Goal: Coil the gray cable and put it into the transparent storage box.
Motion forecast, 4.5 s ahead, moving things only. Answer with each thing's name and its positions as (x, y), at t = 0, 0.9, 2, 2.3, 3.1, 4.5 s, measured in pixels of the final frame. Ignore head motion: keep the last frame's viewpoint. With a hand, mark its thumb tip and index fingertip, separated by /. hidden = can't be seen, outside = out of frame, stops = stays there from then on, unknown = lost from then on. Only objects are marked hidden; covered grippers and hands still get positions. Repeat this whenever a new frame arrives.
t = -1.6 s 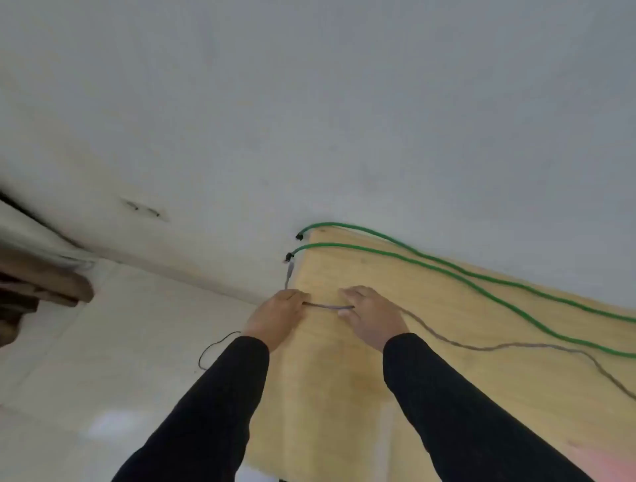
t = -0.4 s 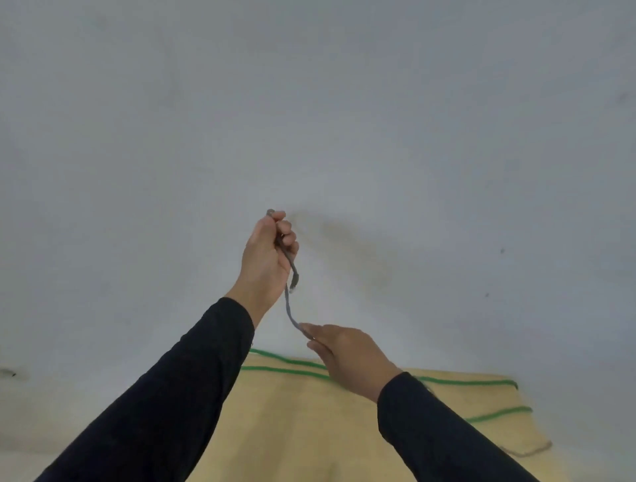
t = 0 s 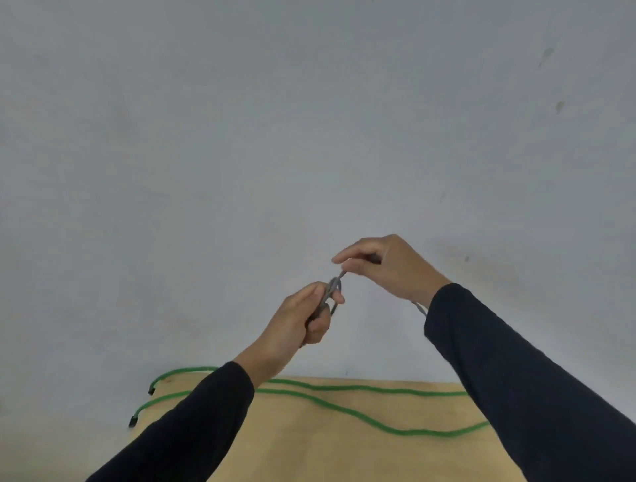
gray cable: (332, 288) (318, 258) (302, 228) (322, 259) (285, 210) (320, 282)
left hand: (321, 283)/(341, 302) (314, 263)/(331, 273) (293, 227)/(312, 238) (307, 245)/(333, 270) (262, 170)/(277, 164) (293, 239)/(321, 230)
right hand: (342, 261)/(332, 262) (306, 290)/(311, 299) (308, 275)/(308, 273) (329, 243)/(319, 230) (266, 303)/(260, 285) (327, 244)/(305, 238)

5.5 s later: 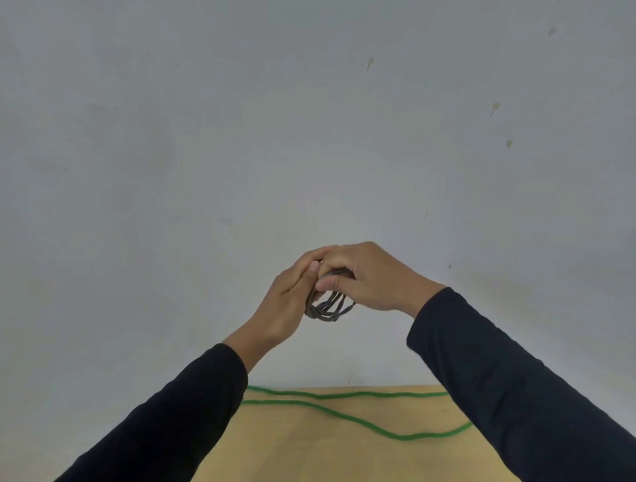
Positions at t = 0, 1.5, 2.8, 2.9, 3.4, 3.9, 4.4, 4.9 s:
gray cable: (329, 301) (324, 300) (308, 370) (309, 409) outside outside outside outside
left hand: (316, 261)/(339, 255) (306, 268)/(320, 257) (282, 345)/(296, 328) (283, 385)/(295, 366) outside outside outside outside/(172, 476)
right hand: (316, 279)/(320, 284) (334, 269)/(326, 273) (321, 354)/(312, 333) (321, 396)/(311, 373) outside outside outside outside/(234, 459)

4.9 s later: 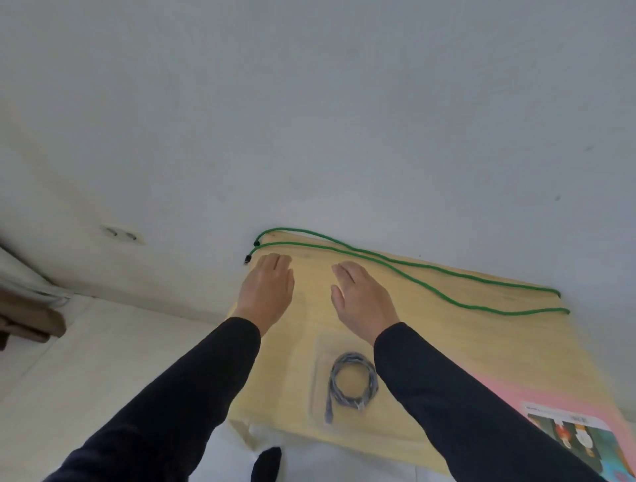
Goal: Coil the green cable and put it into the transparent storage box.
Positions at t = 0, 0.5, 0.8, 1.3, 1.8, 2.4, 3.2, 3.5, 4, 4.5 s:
green cable: (399, 272) (399, 272) (389, 269) (387, 270) (386, 155) (508, 110) (456, 157) (455, 115) (440, 136) (458, 162)
left hand: (287, 274)/(287, 266) (259, 247)/(263, 236) (263, 245)/(269, 239) (260, 216)/(270, 214) (341, 103)/(354, 105) (538, 84)/(570, 108) (499, 111)/(512, 140) (498, 34)/(542, 45) (478, 115)/(490, 115) (492, 101)/(504, 118)
right hand: (334, 285)/(335, 265) (296, 249)/(295, 234) (303, 264)/(293, 246) (298, 222)/(290, 211) (389, 176)/(383, 173) (592, 65)/(581, 73) (526, 117)/(532, 113) (528, 91)/(513, 91) (471, 142)/(475, 144) (524, 101)/(505, 96)

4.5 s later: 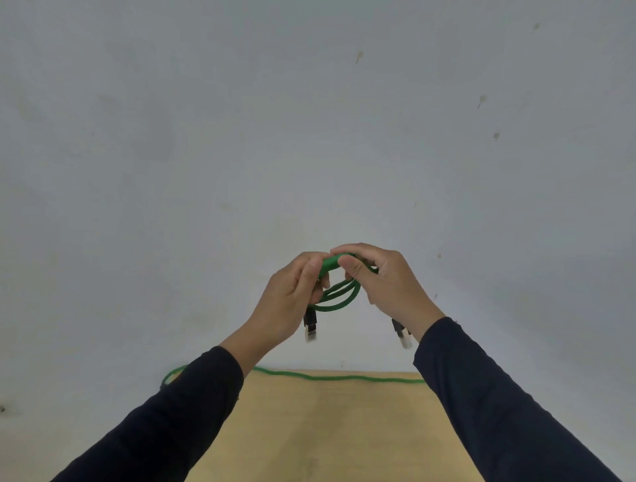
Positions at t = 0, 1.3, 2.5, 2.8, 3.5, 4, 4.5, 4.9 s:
green cable: (338, 282) (312, 283) outside outside outside outside hidden hidden
green cable: (328, 378) (328, 378) (328, 378) (328, 378) (328, 378) (328, 378) (328, 378) (315, 381)
left hand: (317, 257)/(336, 264) (289, 262)/(308, 256) outside outside outside (210, 418)/(209, 402) (162, 375)/(168, 362) (174, 371)/(183, 362)
right hand: (341, 255)/(330, 250) (328, 275)/(333, 245) outside outside outside (258, 429)/(265, 392) (201, 377)/(209, 361) (209, 380)/(208, 362)

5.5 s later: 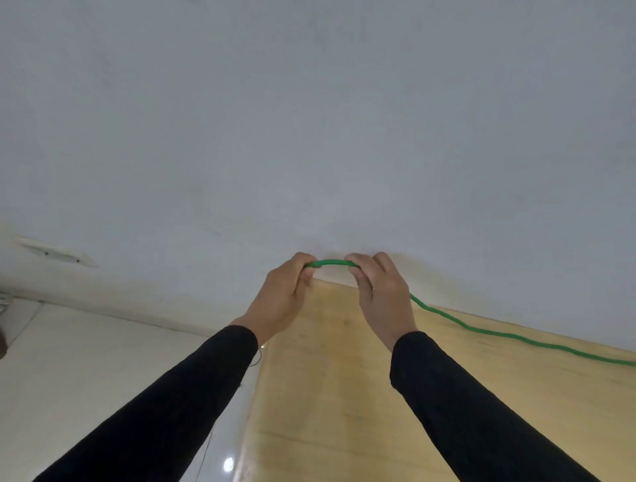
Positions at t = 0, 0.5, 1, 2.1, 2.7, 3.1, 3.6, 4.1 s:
green cable: (467, 327) (490, 227) outside outside outside outside outside outside
left hand: (310, 265)/(320, 270) (537, 105)/(609, 99) outside unknown
right hand: (355, 265)/(346, 258) (534, 270)/(511, 246) outside unknown

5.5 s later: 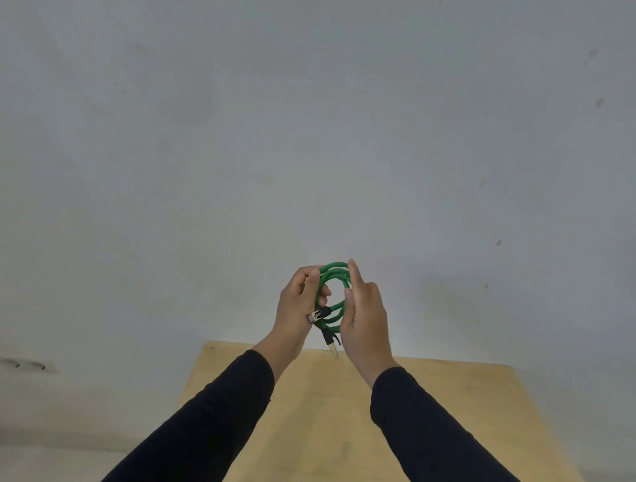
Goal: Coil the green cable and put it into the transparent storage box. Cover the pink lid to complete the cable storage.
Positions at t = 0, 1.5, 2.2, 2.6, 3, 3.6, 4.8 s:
green cable: (333, 296) outside outside outside outside outside hidden
left hand: (317, 272)/(331, 273) outside outside outside outside outside outside
right hand: (348, 289)/(352, 257) outside outside outside outside outside outside

